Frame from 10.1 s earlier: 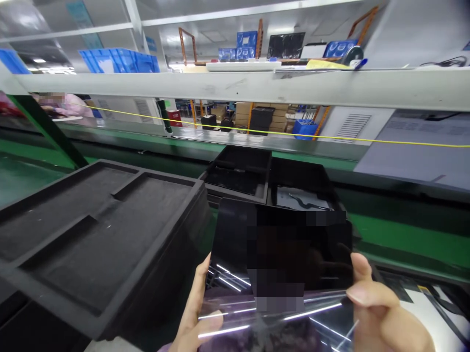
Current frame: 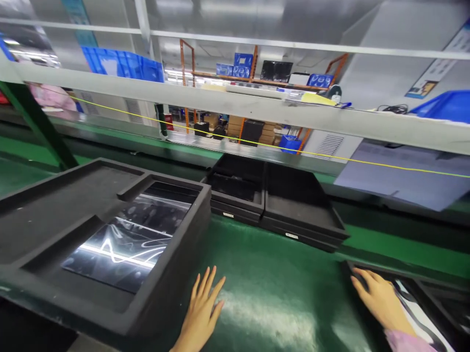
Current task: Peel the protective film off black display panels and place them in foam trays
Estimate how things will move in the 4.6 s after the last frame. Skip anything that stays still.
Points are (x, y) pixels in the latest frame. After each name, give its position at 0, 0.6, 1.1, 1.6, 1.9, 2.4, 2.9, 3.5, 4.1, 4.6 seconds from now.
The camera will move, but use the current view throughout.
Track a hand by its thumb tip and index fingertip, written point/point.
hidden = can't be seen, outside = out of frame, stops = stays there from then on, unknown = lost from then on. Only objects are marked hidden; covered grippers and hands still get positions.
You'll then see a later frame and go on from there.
black display panel with film: (419, 318) (419, 318) (419, 318) (419, 318) (419, 318) (419, 318) (258, 280) (244, 289) (265, 267) (250, 323)
black two-slot foam tray: (433, 313) outside outside outside outside (412, 351) (296, 320) (279, 318) stops
right hand: (353, 274)/(352, 272) (264, 234)/(262, 235) (211, 350)/(211, 347) (250, 290)/(237, 291) (303, 302)/(308, 298) unknown

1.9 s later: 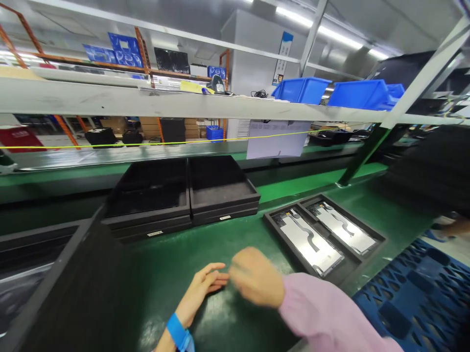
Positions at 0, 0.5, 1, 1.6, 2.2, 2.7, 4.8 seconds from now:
black display panel with film: (306, 239) (306, 239) (169, 297) (173, 308) (181, 273) outside (189, 260)
black two-slot foam tray: (325, 233) (285, 259) (195, 316) (162, 341) stops
left hand: (222, 267)/(227, 265) (210, 278)/(213, 274) (149, 288)/(154, 274) (168, 306)/(165, 283) (90, 335)/(134, 343) (129, 332)/(131, 290) outside/(108, 264)

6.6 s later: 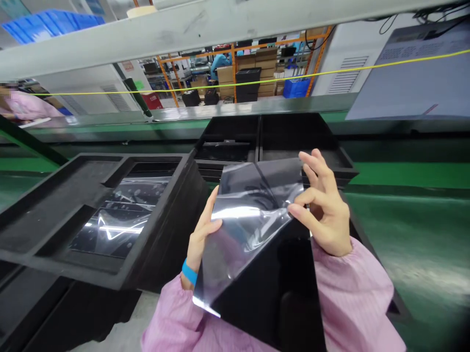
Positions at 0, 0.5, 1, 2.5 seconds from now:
black display panel with film: (261, 249) (270, 246) (282, 240) (259, 243)
left hand: (222, 215)/(220, 186) (235, 212)/(232, 190) unknown
right hand: (289, 203)/(296, 215) (304, 185)/(310, 201) (301, 183)/(307, 196) (278, 194)/(283, 207)

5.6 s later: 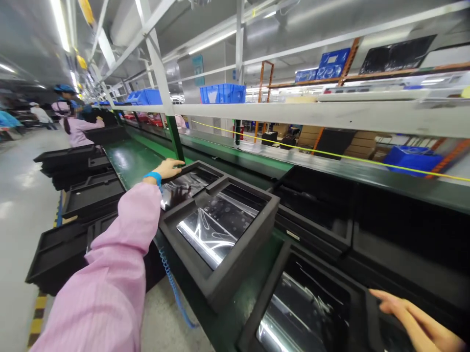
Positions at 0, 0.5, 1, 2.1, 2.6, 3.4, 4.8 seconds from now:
black display panel with film: (305, 313) (300, 332) (319, 330) (307, 249) outside outside outside

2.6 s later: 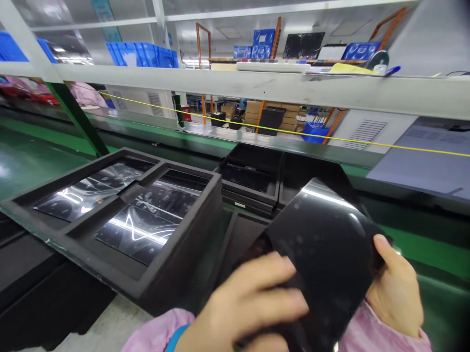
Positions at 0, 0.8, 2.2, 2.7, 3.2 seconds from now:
black display panel with film: (316, 264) (295, 274) (314, 267) (303, 286) (280, 285)
left hand: (280, 330)/(277, 261) (271, 290)/(259, 233) (276, 307)/(260, 228) (245, 292)/(233, 239) (249, 255)/(243, 220)
right hand: (367, 234)/(360, 232) (339, 248)/(327, 249) unknown

